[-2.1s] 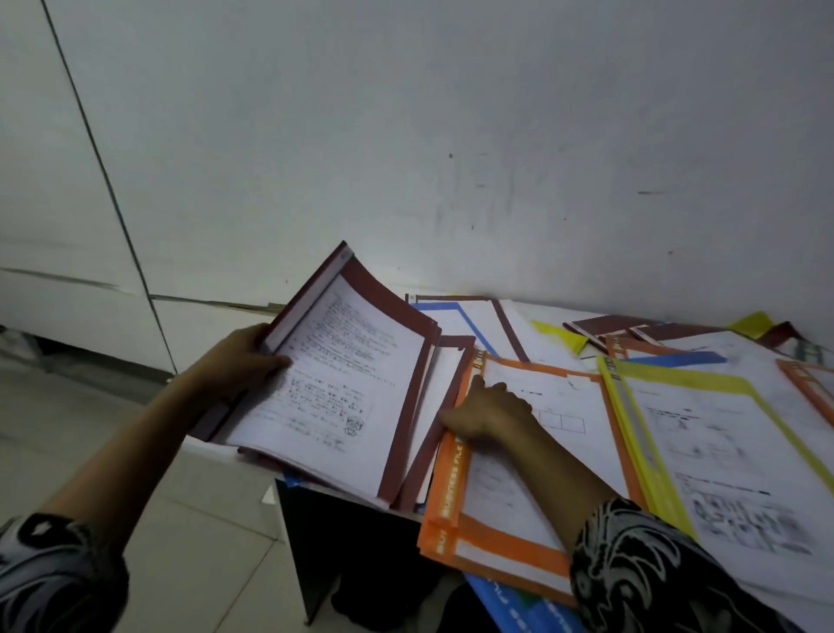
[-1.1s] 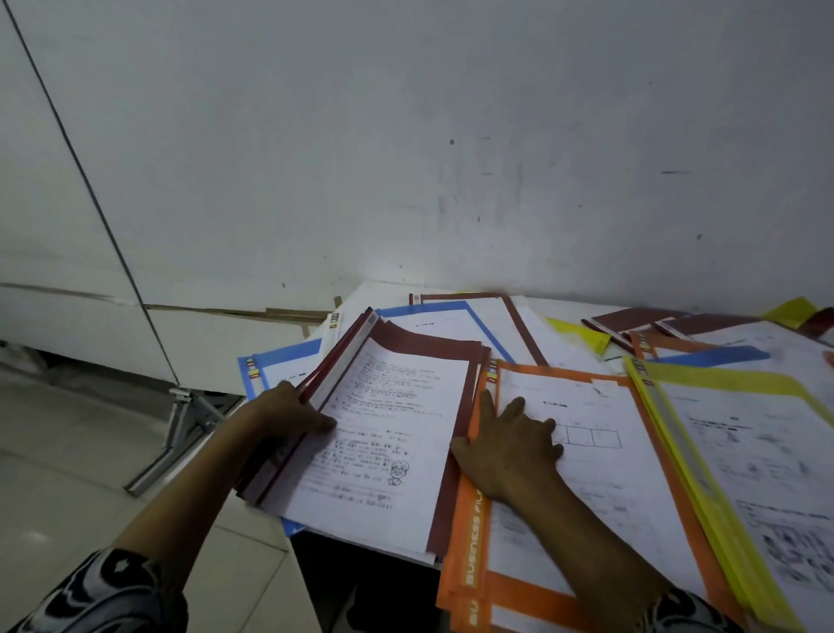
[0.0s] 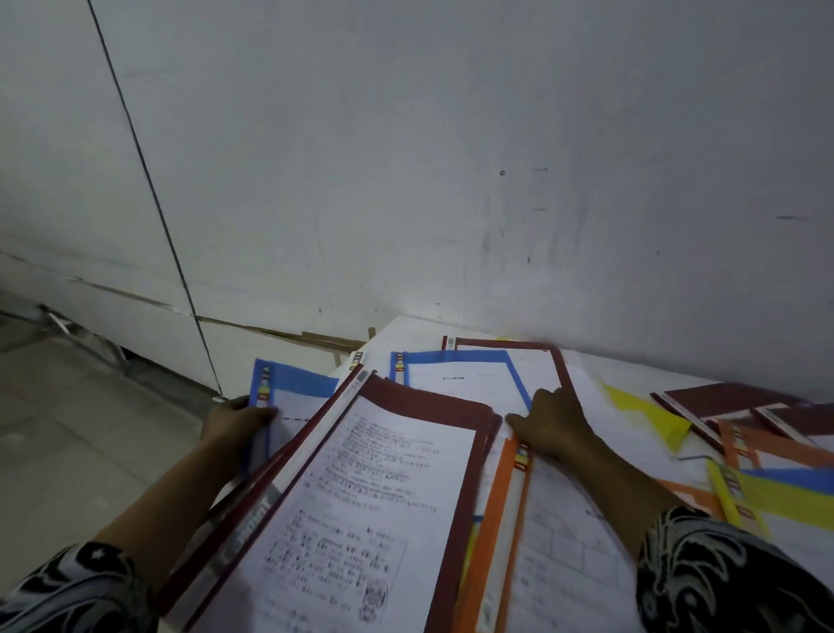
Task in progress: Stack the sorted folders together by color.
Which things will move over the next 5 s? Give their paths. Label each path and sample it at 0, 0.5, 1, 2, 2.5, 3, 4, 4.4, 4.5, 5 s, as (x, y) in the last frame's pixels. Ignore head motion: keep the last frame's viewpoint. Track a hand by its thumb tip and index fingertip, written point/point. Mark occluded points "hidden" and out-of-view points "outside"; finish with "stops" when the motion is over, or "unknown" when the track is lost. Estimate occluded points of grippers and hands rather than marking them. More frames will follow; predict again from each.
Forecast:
blue folder: (293, 411) (298, 371) (398, 237) (635, 409) (632, 427) (657, 403) outside outside outside outside
blue folder: (463, 378) (463, 378) (463, 378) (463, 378) (487, 338) (513, 297) hidden hidden hidden hidden
left hand: (278, 407)/(270, 403) (279, 313)/(278, 301) (376, 147)/(379, 131) unknown
right hand: (503, 414)/(530, 413) (465, 419)/(482, 395) (469, 336)/(493, 307) (698, 445)/(697, 422) (693, 441)/(693, 418) (710, 432)/(713, 416) outside outside outside outside

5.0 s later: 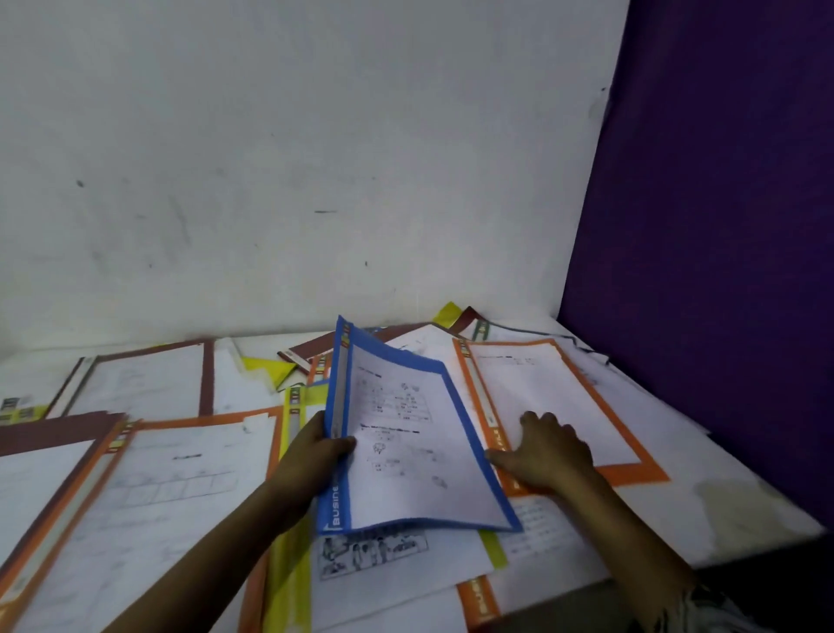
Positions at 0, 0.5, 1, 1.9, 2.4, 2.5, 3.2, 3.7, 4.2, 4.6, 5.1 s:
blue folder: (407, 437) (462, 421) (523, 450) (547, 425) stops
orange folder: (554, 407) (578, 373) (546, 405) (88, 461) (116, 592) (141, 596) (155, 542) (131, 519) (227, 592) (219, 589) (63, 545)
stack of yellow folders: (365, 555) (365, 555) (365, 555) (365, 555) (342, 497) (348, 497) (376, 483) (379, 480) (393, 474) (397, 471) (400, 471)
left hand: (352, 440)/(349, 420) (412, 426)/(409, 403) (473, 423)/(435, 398) outside outside (17, 584)/(7, 565) (63, 501)/(57, 483) (57, 501)/(24, 489) (123, 557)/(96, 535) (128, 540)/(75, 511) outside
right hand: (486, 449)/(518, 430) (585, 379)/(579, 381) (548, 421)/(542, 404) (252, 465)/(311, 429) (273, 470)/(312, 447) (283, 465)/(316, 444) (280, 464)/(312, 464) (248, 491)/(301, 480) (262, 479)/(300, 469) (260, 479)/(298, 470) (266, 472)/(302, 468)

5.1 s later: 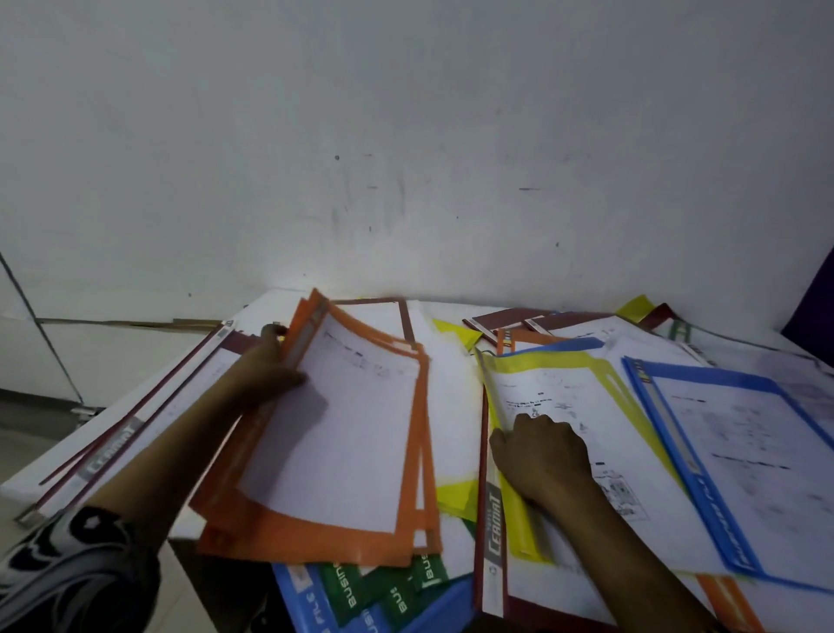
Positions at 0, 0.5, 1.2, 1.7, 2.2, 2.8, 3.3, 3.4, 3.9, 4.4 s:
orange folder: (328, 437) (364, 469) (380, 428) stops
stack of yellow folders: (586, 457) (592, 463) (548, 457) (548, 457) (548, 457) (548, 457) (548, 457) (548, 457) (478, 455) (482, 475)
yellow folder: (450, 378) (450, 378) (450, 378) (438, 317) (432, 315) (395, 177) (435, 242) (512, 241) (689, 425) (697, 446)
left hand: (303, 382)/(285, 340) (329, 418)/(318, 396) (421, 359)/(430, 342) (414, 366)/(414, 355) (412, 362)/(408, 345) (425, 334)/(419, 329) (463, 327)/(455, 305) (497, 332)/(490, 304) (518, 409)/(489, 398) (555, 415)/(521, 370)
right hand: (496, 421)/(519, 426) (483, 428)/(513, 428) (499, 360)/(511, 367) (470, 338)/(464, 322) (454, 330)/(463, 323) (490, 266)/(477, 245) (530, 333)/(525, 328) (579, 316)/(560, 335) (657, 414)/(644, 396) (656, 428)/(649, 414)

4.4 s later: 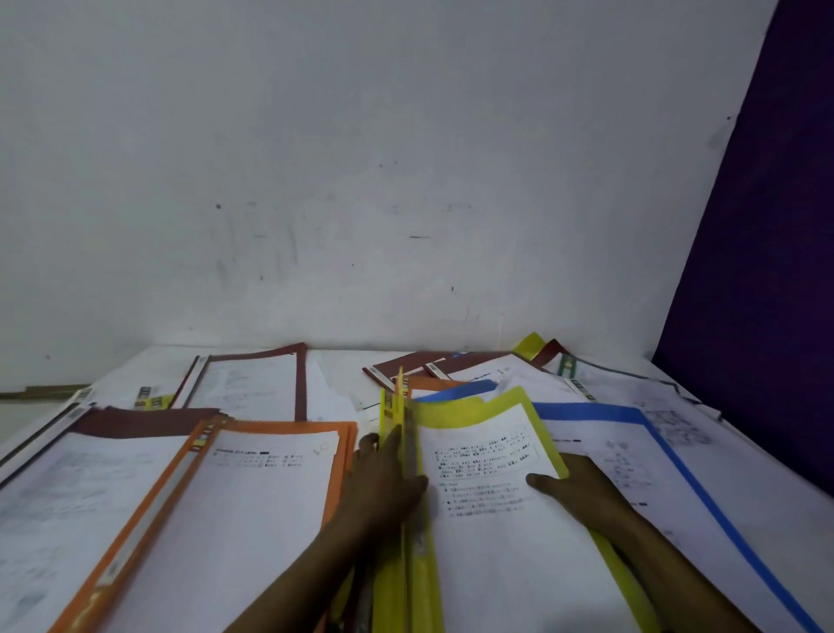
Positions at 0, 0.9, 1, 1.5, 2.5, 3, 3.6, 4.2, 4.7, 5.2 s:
yellow folder: (515, 522) (518, 518) (524, 520) (470, 407) (512, 471) (500, 462) (485, 513) (497, 462) stops
maroon folder: (375, 483) (375, 483) (375, 483) (375, 483) (444, 615) (283, 487) (235, 545) (239, 493) (236, 494) (232, 493)
maroon folder: (244, 385) (244, 385) (244, 385) (244, 385) (244, 385) (244, 385) (244, 385) (223, 379) (229, 374) (274, 240)
left hand: (429, 476)/(401, 427) (458, 478)/(425, 424) (469, 480)/(426, 412) (412, 421)/(408, 388) (403, 488)/(386, 469) (224, 420)/(232, 390) (173, 477)/(166, 462) (164, 481)/(158, 455) (171, 477)/(160, 456) (144, 462)/(135, 461)
right hand: (531, 475)/(527, 459) (531, 470)/(530, 457) (531, 470)/(530, 457) (529, 399)/(520, 385) (547, 474)/(545, 457) (533, 470)/(532, 450) (385, 436)/(406, 402) (244, 408)/(297, 393) (269, 410)/(298, 398) (317, 289)/(327, 271)

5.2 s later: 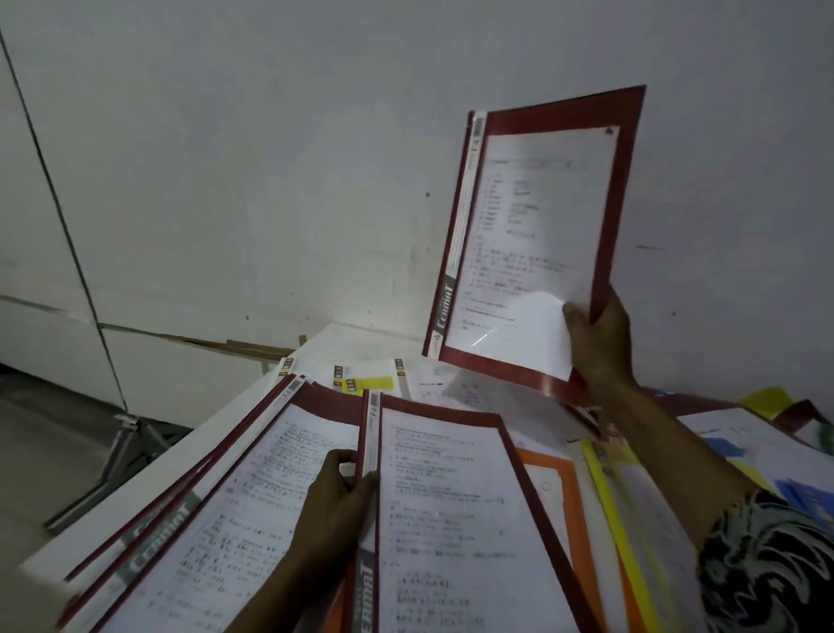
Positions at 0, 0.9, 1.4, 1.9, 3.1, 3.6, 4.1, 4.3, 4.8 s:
maroon folder: (463, 522) outside hidden hidden hidden hidden hidden hidden hidden
maroon folder: (532, 241) (470, 495) (467, 392) (367, 403) (225, 509) stops
clear white folder: (469, 389) (469, 389) (469, 389) (469, 389) (469, 389) (469, 389) (469, 389) (453, 389) (480, 327)
left hand: (382, 466)/(371, 460) (403, 469)/(391, 454) (374, 423)/(373, 389) (261, 431)/(263, 402) (407, 428)/(401, 413) (389, 431)/(401, 426) (416, 400)/(397, 388) (417, 393)/(397, 377) (413, 351)/(418, 337)
right hand: (569, 304)/(579, 283) (522, 513)/(517, 473) (562, 445)/(549, 400) (475, 462)/(462, 443) (471, 490)/(460, 477) (493, 410)/(523, 406) (466, 419)/(507, 399) (466, 416)/(505, 393) (500, 393)/(532, 370)

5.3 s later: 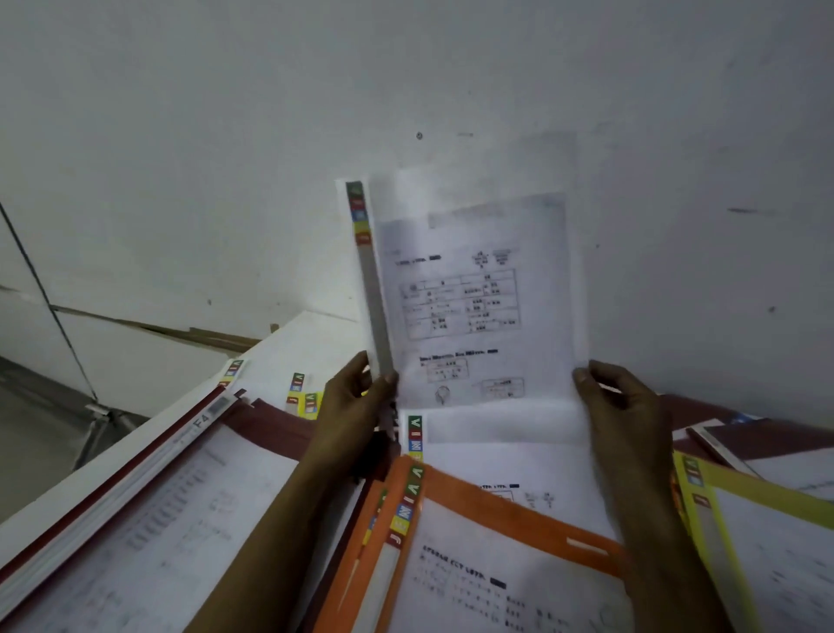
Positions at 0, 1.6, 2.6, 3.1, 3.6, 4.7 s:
clear white folder: (472, 294) (577, 171) hidden hidden hidden hidden
clear white folder: (502, 463) (582, 347) (515, 296) (545, 255) outside hidden
left hand: (383, 365)/(381, 344) (471, 390)/(470, 370) (420, 356)/(427, 337) (382, 334)/(390, 325) outside outside
right hand: (577, 371)/(581, 363) (677, 329)/(690, 316) (582, 356)/(586, 343) (799, 291)/(762, 277) unknown

